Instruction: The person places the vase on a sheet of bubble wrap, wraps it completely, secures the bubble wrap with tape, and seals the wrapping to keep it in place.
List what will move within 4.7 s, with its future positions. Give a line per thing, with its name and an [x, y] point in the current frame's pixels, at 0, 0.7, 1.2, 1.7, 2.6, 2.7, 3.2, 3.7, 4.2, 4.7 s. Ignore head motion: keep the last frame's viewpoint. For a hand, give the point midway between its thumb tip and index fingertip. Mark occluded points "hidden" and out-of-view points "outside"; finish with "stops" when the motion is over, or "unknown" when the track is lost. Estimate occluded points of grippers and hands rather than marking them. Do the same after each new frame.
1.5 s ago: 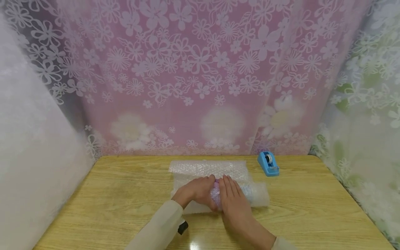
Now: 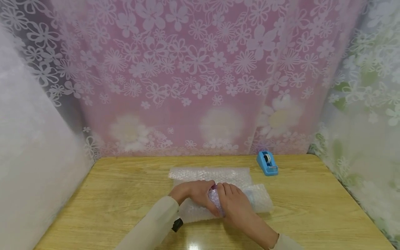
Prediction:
sheet of bubble wrap: [219, 194] [219, 192] [218, 188] [217, 185] [216, 186] [216, 186] [216, 186] [215, 187] stops
left hand: [222, 200] [223, 197] [222, 191] [220, 196] [214, 191] [214, 189] [214, 196] [216, 202] stops

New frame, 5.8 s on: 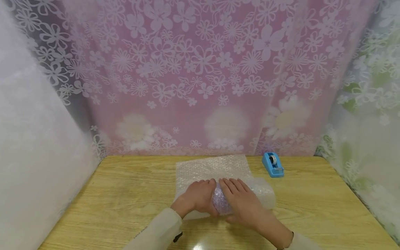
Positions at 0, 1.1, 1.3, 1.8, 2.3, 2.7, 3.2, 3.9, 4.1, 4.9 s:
purple and blue vase: [222, 198] [221, 200] [222, 204] [222, 203] [223, 202] [222, 203] [221, 203] [219, 200] [219, 200] [218, 207]
sheet of bubble wrap: [221, 190] [221, 191] [223, 195] [222, 194] [223, 194] [222, 195] [222, 195] [221, 193] [220, 193] [218, 200]
left hand: [220, 201] [220, 203] [222, 207] [222, 204] [223, 196] [220, 203] [220, 204] [218, 204] [219, 204] [217, 210]
right hand: [227, 199] [225, 199] [227, 203] [226, 203] [226, 203] [226, 203] [224, 204] [228, 202] [227, 201] [224, 210]

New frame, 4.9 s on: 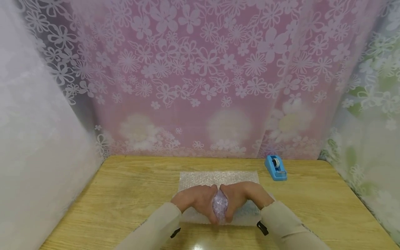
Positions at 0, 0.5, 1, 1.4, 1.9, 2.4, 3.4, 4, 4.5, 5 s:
left hand: [220, 210] [221, 211] [222, 206] [221, 208] [221, 209] [225, 205] [221, 203] [217, 199] stops
right hand: [227, 209] [226, 210] [225, 208] [223, 207] [224, 205] [222, 202] [224, 205] stops

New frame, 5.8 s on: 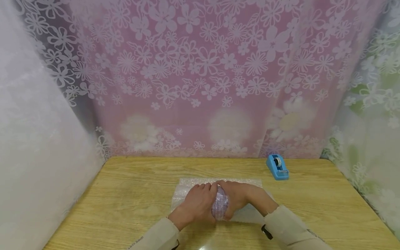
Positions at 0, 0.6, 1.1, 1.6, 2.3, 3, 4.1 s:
left hand: [219, 203] [219, 203] [219, 203] [220, 203] [222, 210] [219, 202] [218, 203]

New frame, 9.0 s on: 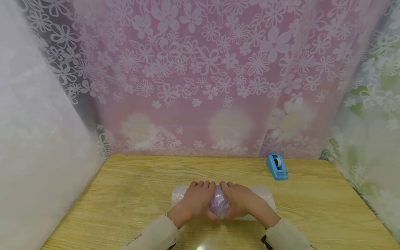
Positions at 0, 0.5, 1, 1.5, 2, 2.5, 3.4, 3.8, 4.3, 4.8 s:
purple and blue vase: [221, 201] [222, 200] [222, 198] [221, 196] [221, 195] [222, 194] [221, 193] [221, 193] [222, 200] [222, 201]
sheet of bubble wrap: [223, 202] [223, 200] [223, 199] [223, 197] [222, 196] [224, 195] [223, 193] [223, 193] [225, 202] [225, 202]
right hand: [225, 204] [226, 203] [227, 203] [227, 199] [225, 197] [225, 192] [225, 192] [226, 192] [226, 203] [226, 203]

